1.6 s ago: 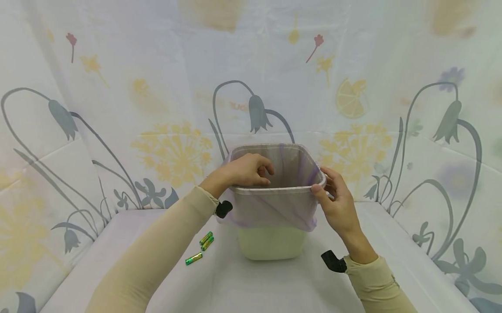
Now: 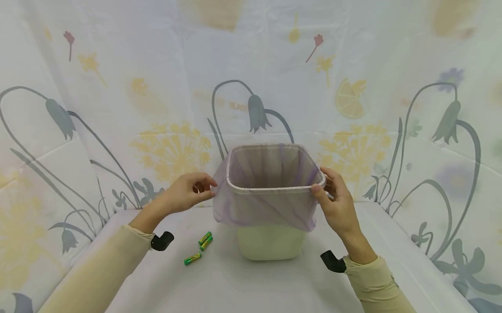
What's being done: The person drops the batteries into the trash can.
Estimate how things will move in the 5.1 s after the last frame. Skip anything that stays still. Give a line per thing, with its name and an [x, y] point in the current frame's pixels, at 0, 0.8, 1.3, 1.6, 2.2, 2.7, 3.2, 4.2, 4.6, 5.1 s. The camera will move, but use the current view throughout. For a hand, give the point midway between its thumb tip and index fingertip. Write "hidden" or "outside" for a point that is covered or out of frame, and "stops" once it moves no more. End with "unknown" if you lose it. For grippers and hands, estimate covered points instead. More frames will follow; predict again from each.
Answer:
green and gold battery: [192, 258] [192, 258] [192, 258] [196, 258] [196, 258] [196, 259] [199, 250] [199, 194] [208, 171] [240, 158]
left hand: [218, 191] [208, 243] [202, 256] [202, 259] [200, 259] [201, 259] [203, 250] [204, 195] [213, 173] [243, 162]

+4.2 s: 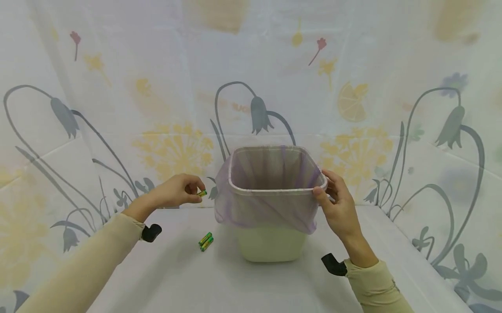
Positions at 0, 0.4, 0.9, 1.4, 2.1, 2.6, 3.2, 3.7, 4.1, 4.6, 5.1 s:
green and gold battery: [202, 194] [211, 172] [243, 160] [268, 161] [275, 168] [274, 170] hidden hidden hidden hidden hidden
left hand: [206, 195] [215, 174] [245, 163] [270, 164] [277, 171] [278, 173] [277, 172] [274, 166] [252, 166] [221, 186] [213, 215]

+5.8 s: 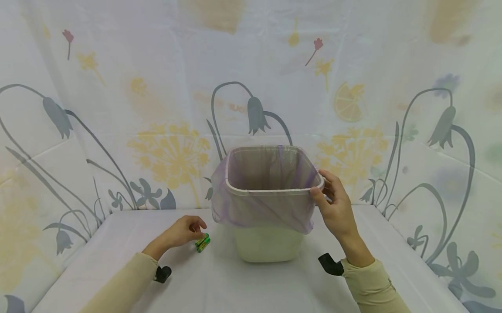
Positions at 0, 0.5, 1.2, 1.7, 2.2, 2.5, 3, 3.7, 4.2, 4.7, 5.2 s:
green and gold battery: [202, 239] [204, 238] [201, 238] [201, 236] [202, 236] [203, 236] [202, 236] [194, 232] [192, 211] [201, 181] [229, 158]
left hand: [208, 231] [207, 236] [204, 234] [203, 236] [206, 237] [206, 236] [206, 237] [199, 232] [197, 213] [205, 184] [232, 161]

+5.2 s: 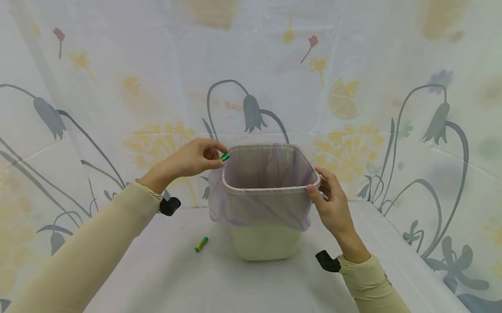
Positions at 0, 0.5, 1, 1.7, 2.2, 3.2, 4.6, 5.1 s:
green and gold battery: [224, 157] [254, 157] [267, 163] [264, 170] hidden hidden hidden hidden
left hand: [228, 160] [256, 159] [270, 165] [268, 171] [268, 170] [268, 167] [216, 195] [216, 215]

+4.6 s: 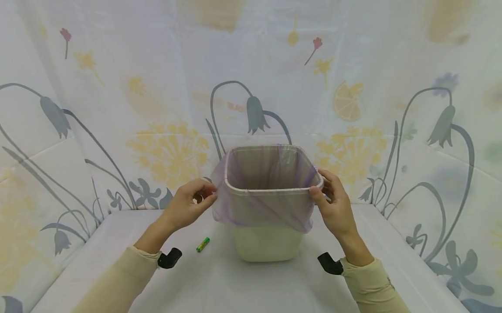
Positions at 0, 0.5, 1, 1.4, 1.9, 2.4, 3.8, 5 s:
green and gold battery: [203, 245] [203, 245] [203, 245] [203, 245] [203, 245] [203, 244] [206, 242] [191, 231]
left hand: [218, 195] [219, 216] [216, 228] [214, 234] [214, 240] [211, 245] [211, 244] [196, 233]

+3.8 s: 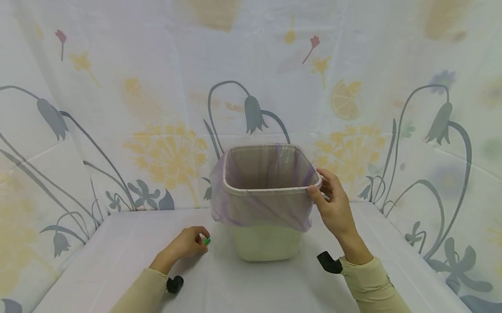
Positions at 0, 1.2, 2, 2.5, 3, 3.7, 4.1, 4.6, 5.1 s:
green and gold battery: [206, 242] [190, 231] [190, 195] [209, 168] [246, 156] [275, 168] [274, 175] [273, 176] hidden
left hand: [211, 244] [195, 233] [196, 196] [214, 171] [250, 158] [278, 171] [278, 178] stops

